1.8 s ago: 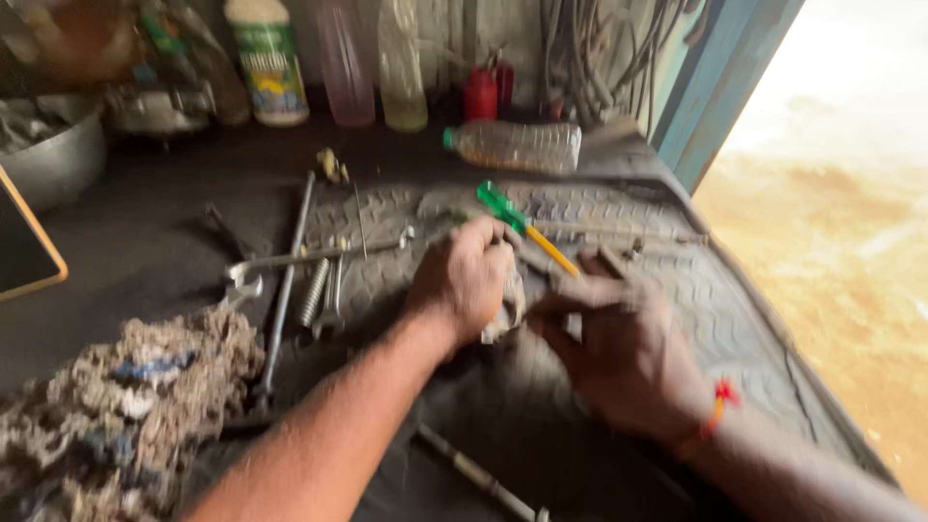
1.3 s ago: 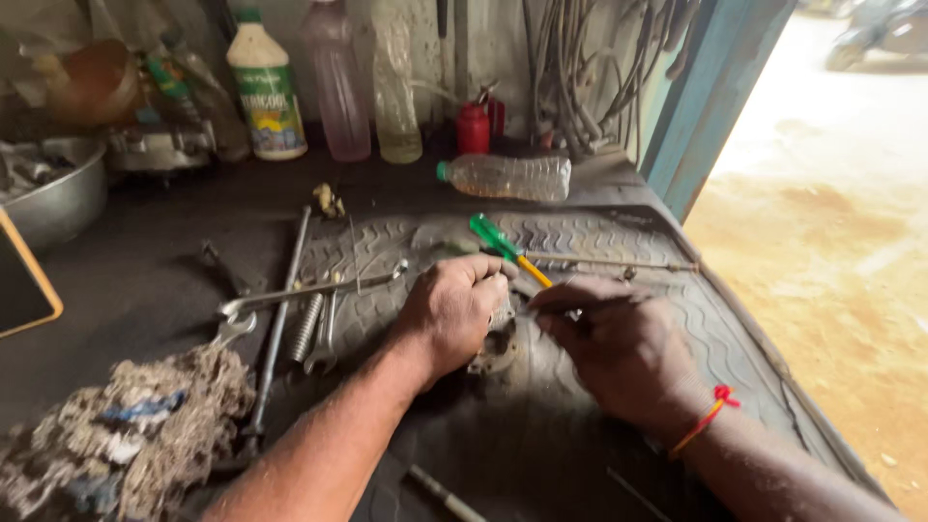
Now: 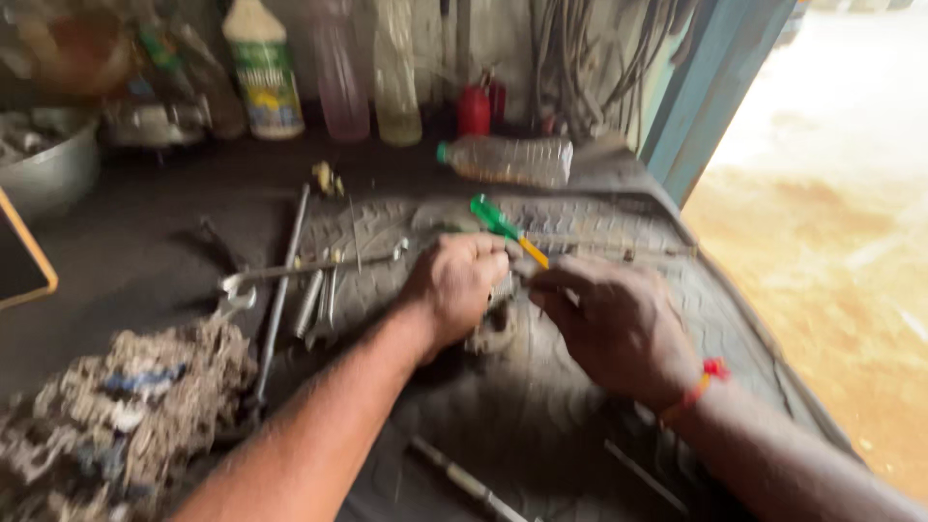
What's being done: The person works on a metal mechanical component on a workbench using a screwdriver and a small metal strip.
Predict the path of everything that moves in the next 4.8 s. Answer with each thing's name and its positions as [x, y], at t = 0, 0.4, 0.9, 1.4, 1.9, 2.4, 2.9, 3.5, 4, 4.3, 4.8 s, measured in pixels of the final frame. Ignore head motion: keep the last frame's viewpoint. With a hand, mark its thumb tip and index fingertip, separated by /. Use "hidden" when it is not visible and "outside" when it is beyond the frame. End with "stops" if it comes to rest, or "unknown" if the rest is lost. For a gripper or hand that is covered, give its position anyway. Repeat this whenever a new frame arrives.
grey metal pump housing: [492, 316] [493, 316] [493, 315] [493, 313] [493, 315] [505, 311] [507, 312] [503, 308] [498, 315] [484, 322] [471, 327]
flat dark metal strip: [573, 290] [572, 291] [589, 318] [572, 298] [588, 326] [586, 323] [581, 294] [558, 311] [583, 287] [713, 254] [706, 261]
left hand: [502, 260]/[521, 265] [503, 262]/[520, 263] [502, 261]/[517, 262] [502, 261]/[516, 265] [496, 263]/[512, 268] [485, 253]/[485, 260] [482, 248]/[488, 253] [480, 256]/[484, 256] [483, 252]/[486, 251] [483, 264]/[473, 248] [478, 271]/[468, 270]
right hand: [544, 309]/[542, 297] [541, 306]/[539, 296] [543, 312]/[542, 301] [538, 309]/[541, 296] [541, 317]/[541, 305] [534, 328]/[531, 317] [533, 330]/[537, 319] [528, 313]/[535, 307] [541, 297]/[543, 286] [610, 262]/[605, 241] [585, 279]/[576, 266]

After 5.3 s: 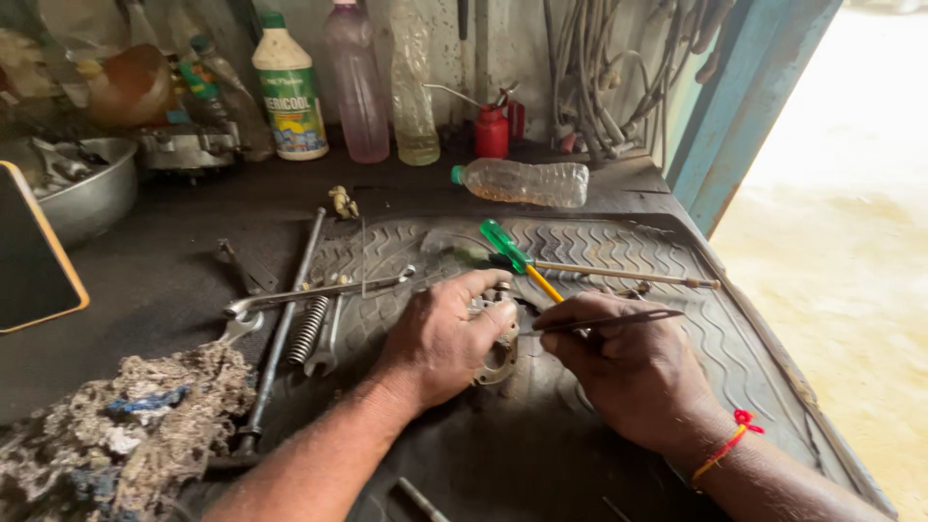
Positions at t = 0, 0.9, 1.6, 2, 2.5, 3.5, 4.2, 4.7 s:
grey metal pump housing: [496, 345] [516, 338] [516, 338] [510, 339] [504, 342] [517, 342] stops
flat dark metal strip: [602, 322] [600, 370] [651, 311] [678, 279] [627, 303] [604, 245] [617, 247] [604, 249]
left hand: [510, 305]/[500, 273] [521, 293]/[521, 280] [514, 293]/[516, 276] [522, 289]/[517, 281] [518, 295]/[522, 283] [511, 277]/[504, 296] stops
right hand: [553, 344]/[549, 332] [546, 360]/[546, 349] [550, 369]/[551, 362] [586, 326]/[579, 315] [566, 345]/[563, 325] [556, 286]/[563, 295] [571, 289]/[575, 293] [556, 293]/[568, 296]

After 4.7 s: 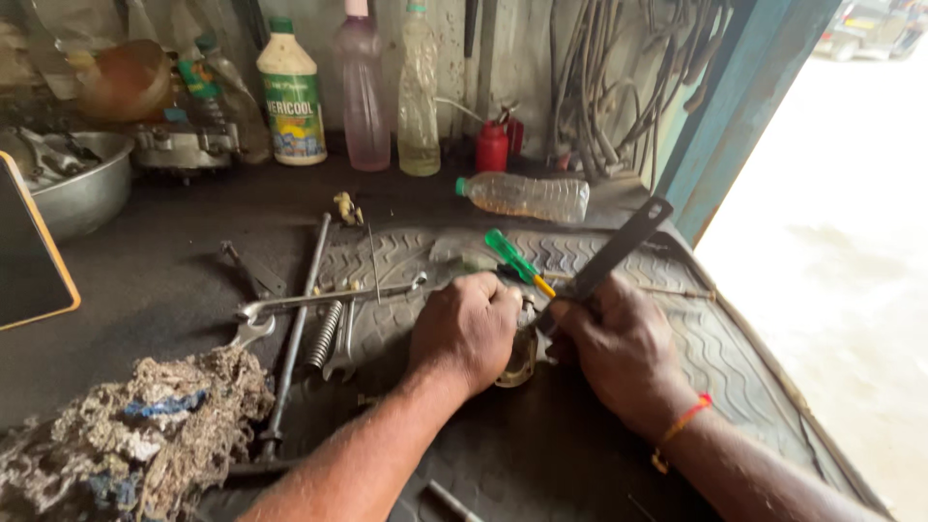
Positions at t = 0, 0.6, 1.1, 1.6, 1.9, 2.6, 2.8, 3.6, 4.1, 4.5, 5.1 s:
flat dark metal strip: [605, 262] [596, 263] [592, 267] [592, 273] [589, 273] [615, 375] [617, 387] [610, 393] [608, 397] [599, 404] [597, 384]
right hand: [558, 304]/[569, 307] [554, 309]/[562, 314] [549, 303]/[564, 302] [550, 309]/[563, 303] [546, 303]/[562, 303] [556, 354]/[561, 346] [556, 358]/[558, 344] [561, 358]/[552, 341] [560, 356]/[554, 342] [557, 351]/[553, 337] [562, 363]/[554, 345]

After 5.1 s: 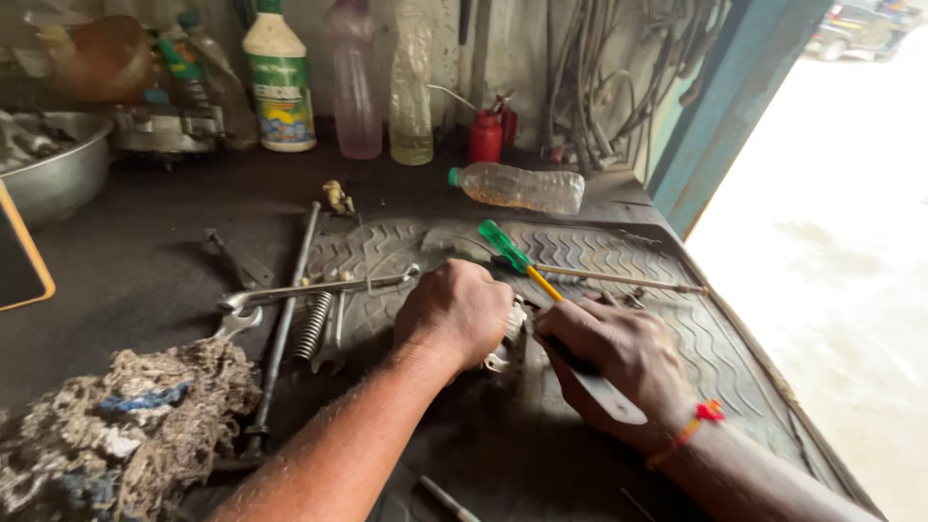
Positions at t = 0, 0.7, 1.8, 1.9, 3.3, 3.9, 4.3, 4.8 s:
flat dark metal strip: [590, 378] [595, 386] [596, 379] [592, 366] [588, 304] [583, 281] [581, 286] [587, 291]
right hand: [555, 357]/[548, 339] [550, 351]/[546, 338] [543, 348]/[548, 339] [545, 346]/[549, 336] [538, 325]/[539, 313] stops

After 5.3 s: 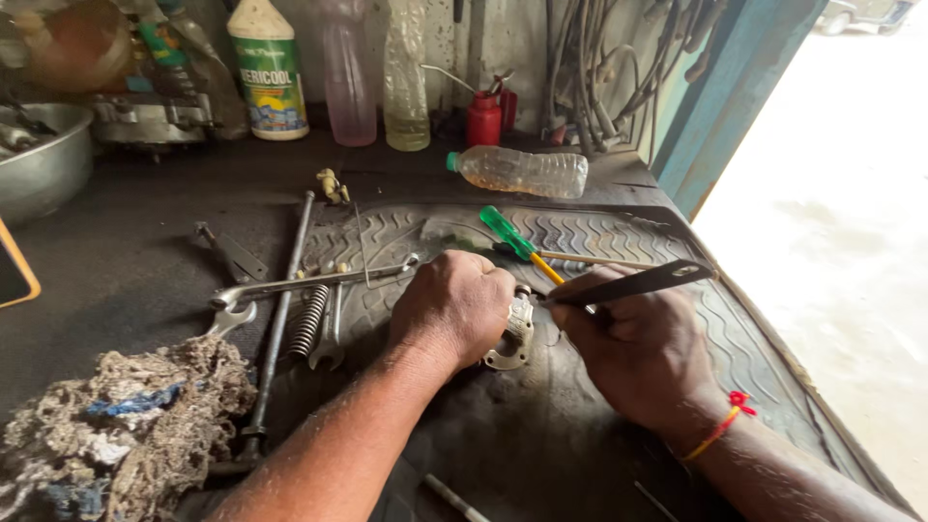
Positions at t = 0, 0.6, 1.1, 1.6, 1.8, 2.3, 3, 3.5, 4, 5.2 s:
flat dark metal strip: [631, 286] [587, 283] [599, 286] [619, 283] [602, 285] [597, 282] [585, 279] [682, 280] [651, 260] [669, 287]
right hand: [556, 309]/[559, 295] [546, 309]/[561, 305] [541, 314]/[543, 302] [550, 310]/[551, 298] [548, 318]/[549, 307] [542, 313]/[545, 301] [541, 315]/[543, 303] [609, 279]/[593, 266] [625, 280]/[609, 224] [644, 264]/[646, 197]

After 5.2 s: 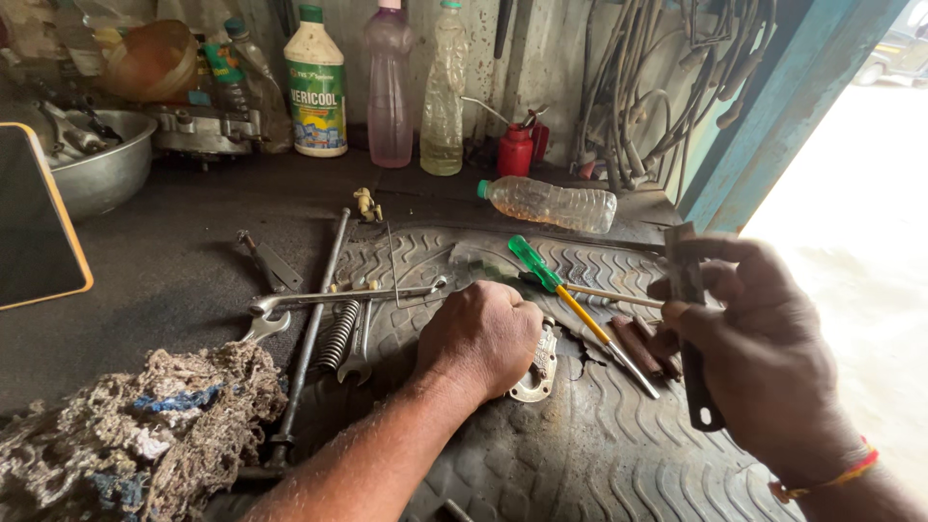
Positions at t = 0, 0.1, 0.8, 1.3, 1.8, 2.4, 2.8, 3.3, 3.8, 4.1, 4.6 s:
flat dark metal strip: [693, 328] [676, 278] [625, 381] [587, 364] [579, 358] [581, 369] [574, 358] [580, 355] [577, 350] [580, 360] [581, 361]
left hand: [519, 310]/[520, 336] [518, 307]/[519, 333] [519, 304]/[519, 324] [525, 300]/[527, 324] stops
right hand: [669, 302]/[673, 237] [669, 310]/[669, 237] [596, 387]/[579, 348] [587, 384]/[573, 355] [590, 384]/[575, 360] [575, 365]/[561, 334] [579, 378]/[566, 349] [578, 371]/[566, 343] [585, 376]/[569, 344] [588, 379]/[568, 346] [587, 383]/[569, 353]

